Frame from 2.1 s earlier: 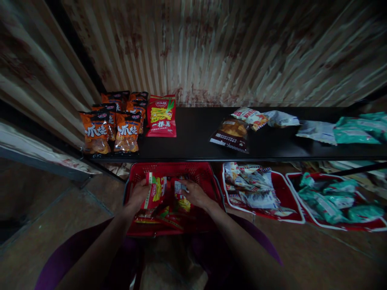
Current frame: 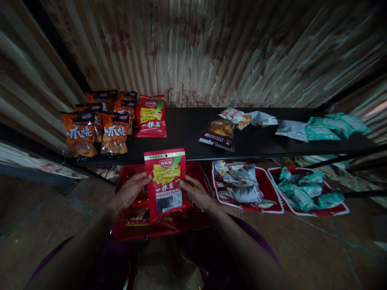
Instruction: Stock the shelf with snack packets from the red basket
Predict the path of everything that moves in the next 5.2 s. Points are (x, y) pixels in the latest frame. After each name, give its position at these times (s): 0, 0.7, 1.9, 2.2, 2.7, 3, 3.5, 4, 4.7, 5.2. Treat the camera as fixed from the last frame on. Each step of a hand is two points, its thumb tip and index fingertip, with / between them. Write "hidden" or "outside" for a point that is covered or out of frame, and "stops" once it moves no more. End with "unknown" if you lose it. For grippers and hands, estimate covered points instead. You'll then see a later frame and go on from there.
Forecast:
red snack packet with yellow sticks picture: (167, 183) (172, 193) (166, 185) (166, 179) (168, 178) (169, 177) (173, 174) (162, 160) (164, 160) (168, 162)
left hand: (155, 177)/(158, 175) (161, 181)/(163, 181) (154, 187)/(157, 185) (155, 182)/(157, 179) (157, 179)/(158, 176) (157, 177)/(158, 175) (161, 185)/(163, 179) (155, 174)/(155, 166) (158, 173)/(159, 164) (164, 176)/(165, 170)
right hand: (181, 183)/(175, 178) (190, 168)/(188, 168) (185, 171)/(181, 170) (184, 176)/(181, 172) (185, 174)/(183, 171) (185, 173)/(184, 171) (187, 171)/(186, 168) (184, 178)/(181, 173) (187, 174)/(186, 170) (189, 178)/(182, 172)

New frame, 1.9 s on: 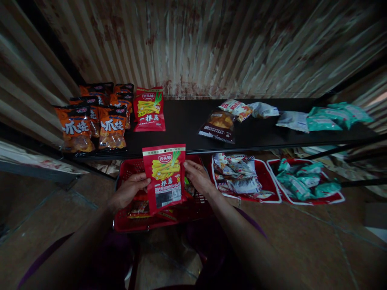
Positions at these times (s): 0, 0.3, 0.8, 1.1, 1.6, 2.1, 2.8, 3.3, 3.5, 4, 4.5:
red snack packet with yellow sticks picture: (166, 178) (165, 172) (167, 171) (168, 170) (172, 167) (161, 153) (163, 153) (167, 155) (169, 163) (175, 167) (160, 180)
left hand: (153, 180)/(156, 178) (155, 176)/(156, 172) (156, 172)/(158, 169) (156, 171)/(158, 169) (161, 178)/(162, 172) (154, 167)/(154, 160) (157, 166)/(158, 157) (163, 169)/(164, 163) (167, 181)/(172, 174) (162, 195)/(167, 181) (133, 162)/(138, 155)
right hand: (184, 164)/(181, 163) (183, 168)/(180, 165) (185, 167)/(183, 164) (185, 166)/(183, 164) (186, 163)/(185, 161) (183, 171)/(180, 166) (186, 166)/(186, 163) (188, 170)/(182, 164) (182, 180)/(178, 166) (176, 186)/(170, 177) (171, 193)/(164, 185)

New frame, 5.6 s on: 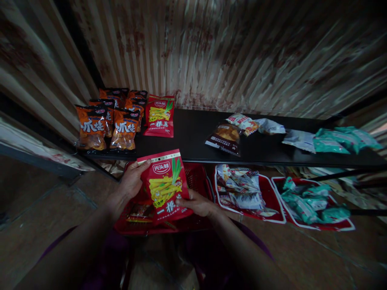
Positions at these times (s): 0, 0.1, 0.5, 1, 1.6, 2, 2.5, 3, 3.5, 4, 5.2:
red snack packet with yellow sticks picture: (164, 186) (166, 184) (171, 176) (175, 168) (175, 165) (171, 160) (170, 158) (174, 153) (181, 152) (178, 151) (171, 154)
left hand: (154, 161)/(154, 160) (154, 162)/(155, 160) (157, 179)/(160, 174) (164, 188)/(162, 186) (165, 184)/(161, 181) (164, 182)/(163, 174) (163, 180)/(162, 171) (168, 173)/(166, 165) (174, 175)/(169, 168) (171, 177)/(165, 168) (160, 175)/(155, 175)
right hand: (177, 203)/(168, 195) (178, 201)/(170, 194) (180, 192)/(174, 186) (184, 184)/(179, 178) (184, 185)/(180, 176) (188, 183)/(183, 172) (191, 178)/(186, 172) (188, 182)/(187, 173) (189, 179)/(191, 172) (187, 180)/(188, 170) (185, 172)/(180, 167)

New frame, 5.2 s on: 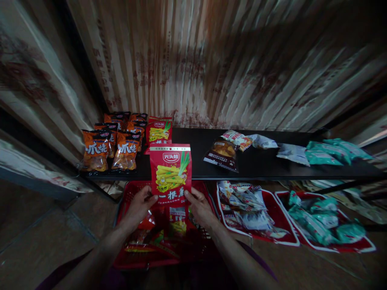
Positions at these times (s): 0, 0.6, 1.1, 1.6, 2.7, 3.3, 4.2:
red snack packet with yellow sticks picture: (171, 174) (177, 172) (180, 172) (175, 169) (156, 140) stops
left hand: (160, 196)/(156, 196) (165, 193)/(161, 195) (166, 189)/(165, 192) (159, 186)/(159, 188) (149, 163)/(149, 153) (149, 164)/(149, 153) (151, 165)/(153, 155)
right hand: (186, 192)/(180, 187) (192, 190)/(187, 185) (194, 188)/(190, 182) (188, 193)/(184, 186) (165, 150)/(166, 149) (165, 150)/(165, 151) (168, 149)/(168, 149)

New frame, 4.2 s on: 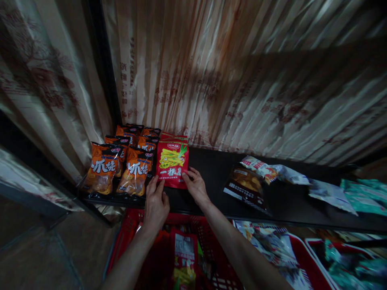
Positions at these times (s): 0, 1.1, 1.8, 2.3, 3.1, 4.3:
left hand: (162, 192)/(166, 179) (163, 193)/(167, 181) (164, 197)/(169, 185) (164, 197)/(169, 186) (161, 203)/(167, 197) (171, 253)/(168, 250)
right hand: (183, 173)/(181, 173) (183, 171)/(181, 171) (182, 172)/(182, 172) (183, 172)/(183, 171) (196, 226)/(191, 217) (186, 232)/(184, 232)

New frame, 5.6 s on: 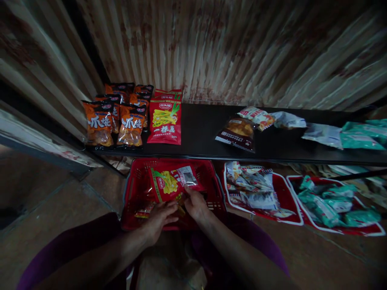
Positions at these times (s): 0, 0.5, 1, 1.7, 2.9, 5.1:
red snack packet with yellow sticks picture: (174, 182) (171, 182) (171, 187) (170, 196) (180, 183) (175, 146)
left hand: (176, 206)/(175, 202) (164, 191)/(165, 191) unknown

